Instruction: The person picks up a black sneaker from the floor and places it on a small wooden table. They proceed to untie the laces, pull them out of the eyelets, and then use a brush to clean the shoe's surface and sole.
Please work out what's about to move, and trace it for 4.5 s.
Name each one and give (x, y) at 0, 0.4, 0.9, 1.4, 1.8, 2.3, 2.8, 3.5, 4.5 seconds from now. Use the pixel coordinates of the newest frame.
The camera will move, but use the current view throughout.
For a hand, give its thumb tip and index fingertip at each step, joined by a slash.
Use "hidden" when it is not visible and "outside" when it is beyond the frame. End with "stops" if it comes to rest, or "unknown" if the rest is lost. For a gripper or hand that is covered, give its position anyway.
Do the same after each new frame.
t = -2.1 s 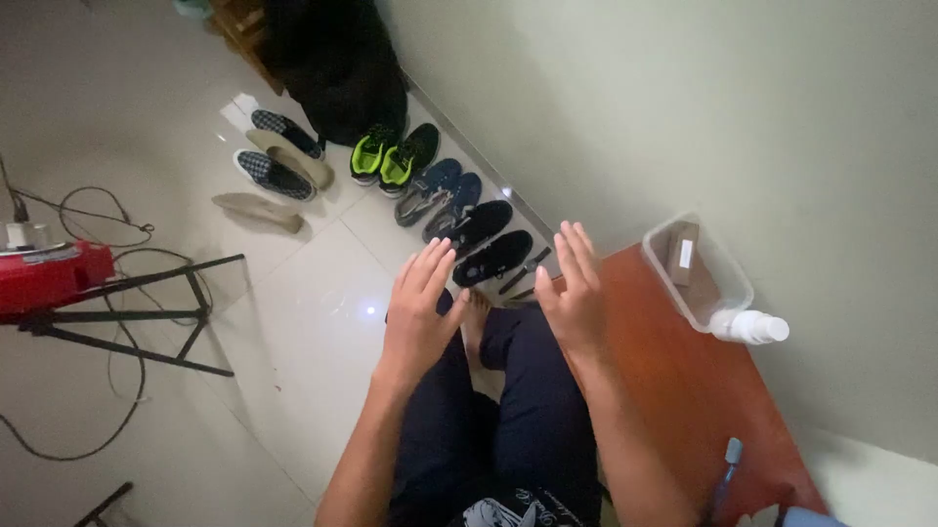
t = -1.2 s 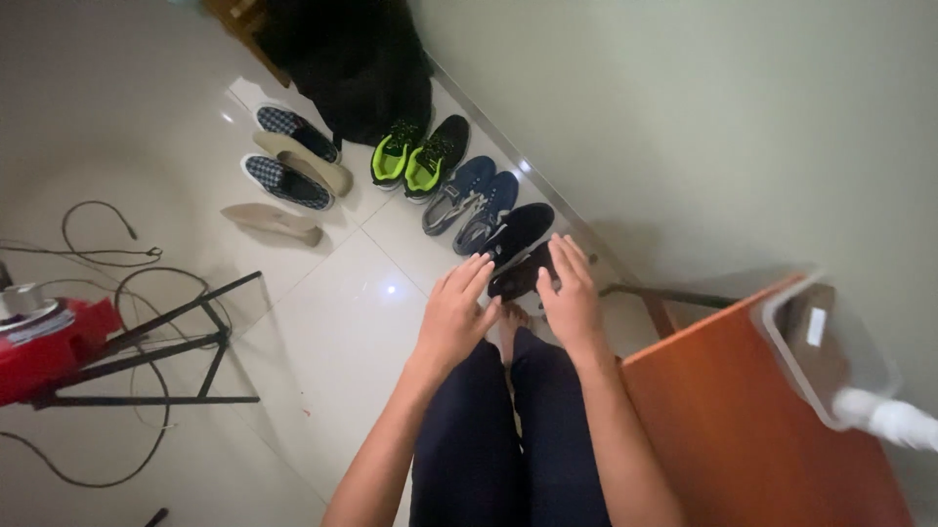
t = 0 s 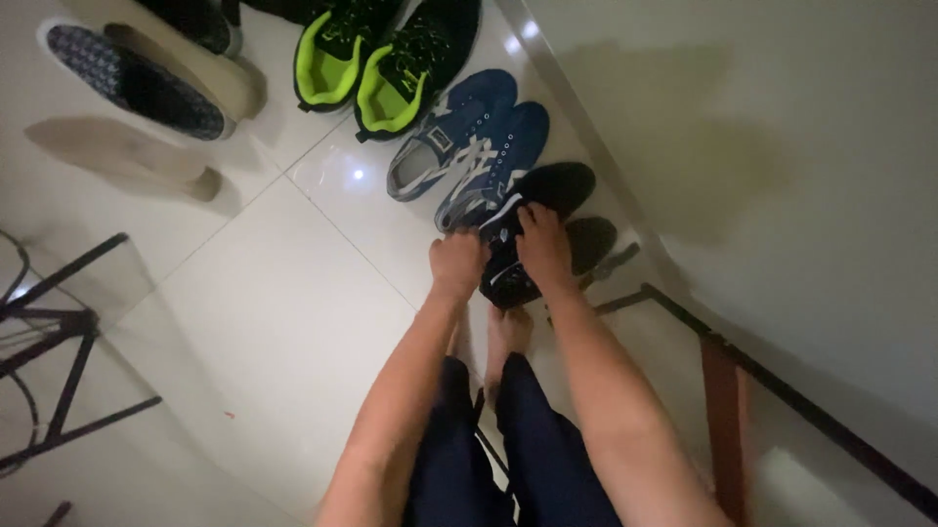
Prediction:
black sneaker with white stripe: (528, 208) (530, 207) (534, 204) (534, 265) outside hidden hidden outside outside
left hand: (486, 246)/(475, 239) (476, 238)/(477, 234) (499, 244)/(489, 223) (459, 278)/(451, 261) outside unknown
right hand: (518, 228)/(520, 204) (516, 217)/(518, 199) (509, 224)/(518, 206) (507, 257)/(504, 241) outside unknown

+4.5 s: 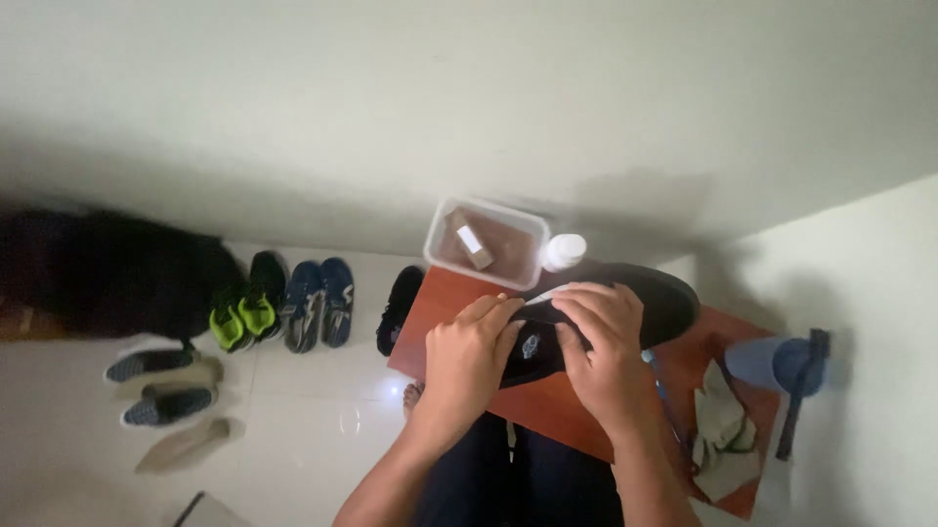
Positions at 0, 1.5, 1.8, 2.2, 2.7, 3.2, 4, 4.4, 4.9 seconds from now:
black sneaker with white stripe: (586, 319) (581, 379) (570, 367) (570, 363) (575, 375) stops
left hand: (520, 321)/(523, 307) (548, 412)/(543, 375) (539, 384)/(536, 363) (537, 380)/(533, 359) (559, 383)/(562, 365) (594, 407)/(591, 391) (595, 411)/(597, 384) (587, 385)/(582, 382) (569, 364)/(573, 369)
right hand: (557, 319)/(549, 301) (561, 378)/(554, 374) (555, 366)/(548, 358) (582, 384)/(598, 363) (595, 396)/(601, 386) (595, 398)/(611, 392) (622, 404)/(613, 399) (634, 420)/(627, 415) outside

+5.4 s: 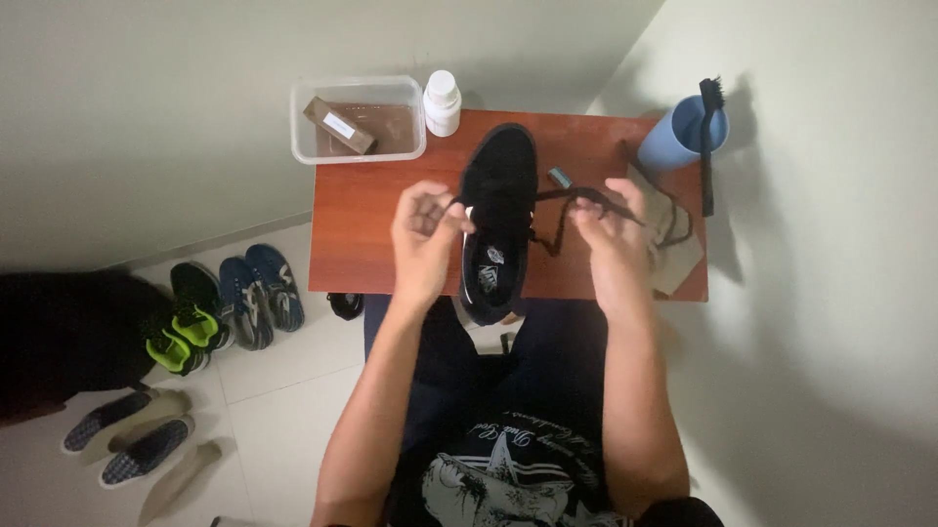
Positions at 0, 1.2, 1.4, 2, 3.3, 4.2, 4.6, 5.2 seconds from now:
left hand: (456, 207)/(445, 186) (384, 278)/(378, 284) (399, 264)/(398, 253) (476, 226)/(471, 225) (447, 218)/(437, 222) (447, 220)/(434, 230) (474, 231)/(470, 230) (450, 217)/(445, 235)
right hand: (578, 213)/(606, 186) (533, 252)/(547, 243) (546, 246)/(544, 252) (526, 230)/(528, 228) (542, 234)/(552, 243) (538, 240)/(538, 244) (520, 244)/(529, 245) (514, 245)/(523, 239)

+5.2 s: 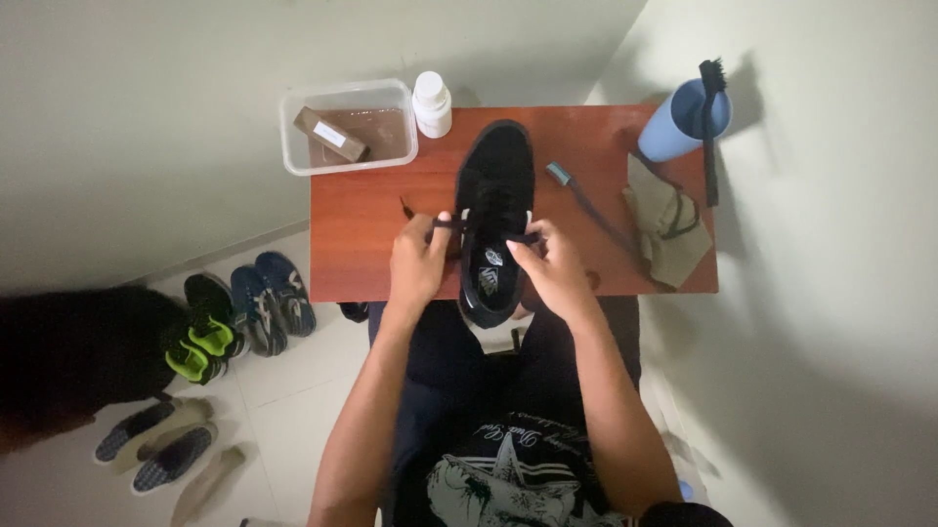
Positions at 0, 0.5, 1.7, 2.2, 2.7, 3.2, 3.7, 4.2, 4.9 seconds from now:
black sneaker with white stripe: (494, 220) (496, 217) (512, 220) stops
left hand: (446, 219)/(442, 237) (487, 228)/(476, 241) (507, 242)/(495, 237) (425, 202)/(419, 211) (503, 243)/(498, 229) (425, 203)/(422, 201) (490, 245)/(479, 258) (499, 240)/(491, 233) (499, 240)/(495, 234)
right hand: (512, 244)/(521, 237) (516, 245)/(530, 234) (546, 236)/(554, 252) (547, 240)/(551, 249) (550, 237)/(553, 247) (551, 239)/(553, 249) (544, 232)/(554, 253) (566, 223)/(562, 245) (553, 236)/(556, 234)

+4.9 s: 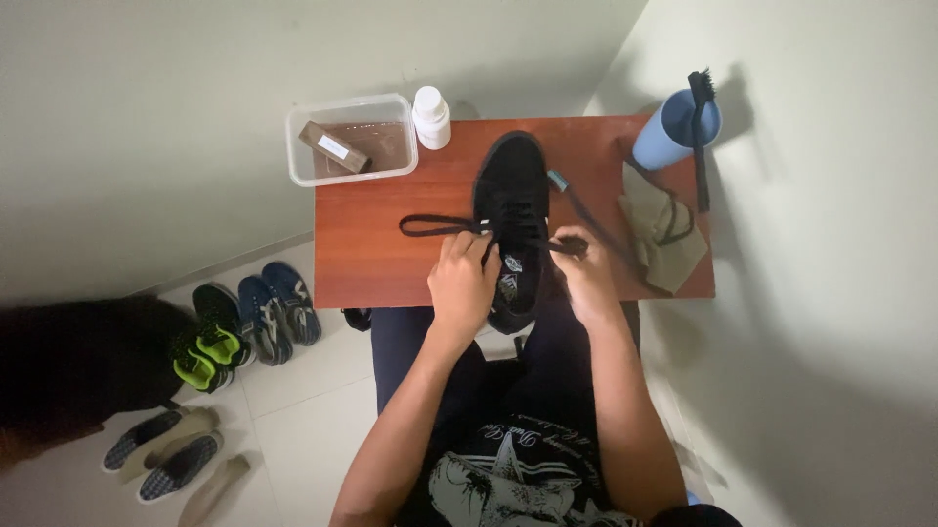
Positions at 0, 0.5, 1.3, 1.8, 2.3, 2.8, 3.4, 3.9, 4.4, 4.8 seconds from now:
left hand: (495, 248)/(491, 242) (492, 253)/(490, 242) (492, 245)/(491, 219) (492, 253)/(496, 223) stops
right hand: (549, 244)/(552, 242) (570, 214)/(567, 220) (545, 237)/(545, 227) (598, 200)/(585, 211) (546, 234)/(547, 234) (578, 212)/(578, 223) (551, 233)/(566, 215) (551, 222)/(551, 219) (563, 233)/(562, 224) (562, 245)/(568, 248)

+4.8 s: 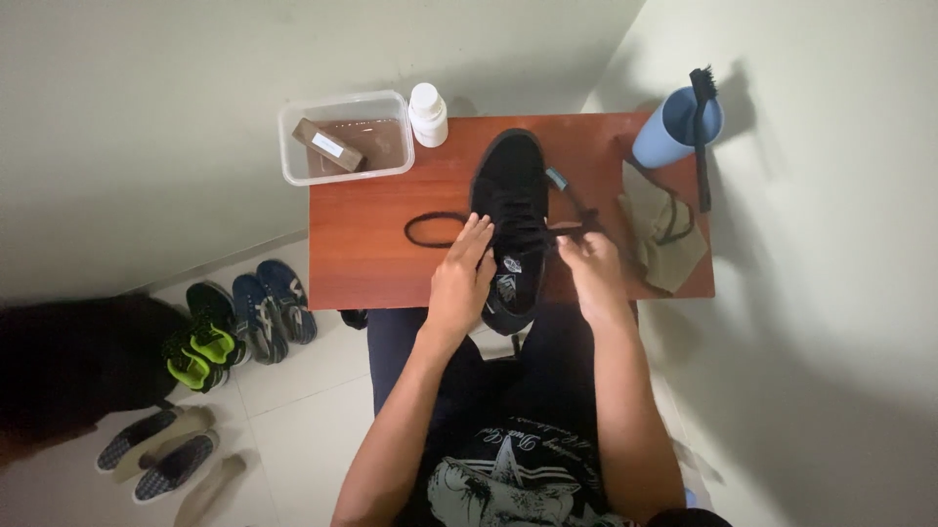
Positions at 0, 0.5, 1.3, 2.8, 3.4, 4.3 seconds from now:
blue toothbrush: (583, 211) (583, 211) hidden (694, 88) (688, 100) (685, 108)
left hand: (491, 253)/(494, 226) (491, 252)/(493, 225) (504, 252)/(498, 242) (502, 234)/(497, 238) stops
right hand: (561, 244)/(567, 246) (596, 227)/(591, 234) (556, 237)/(551, 230) (697, 116)/(712, 132) (692, 128)/(701, 140) (681, 117)/(691, 116)

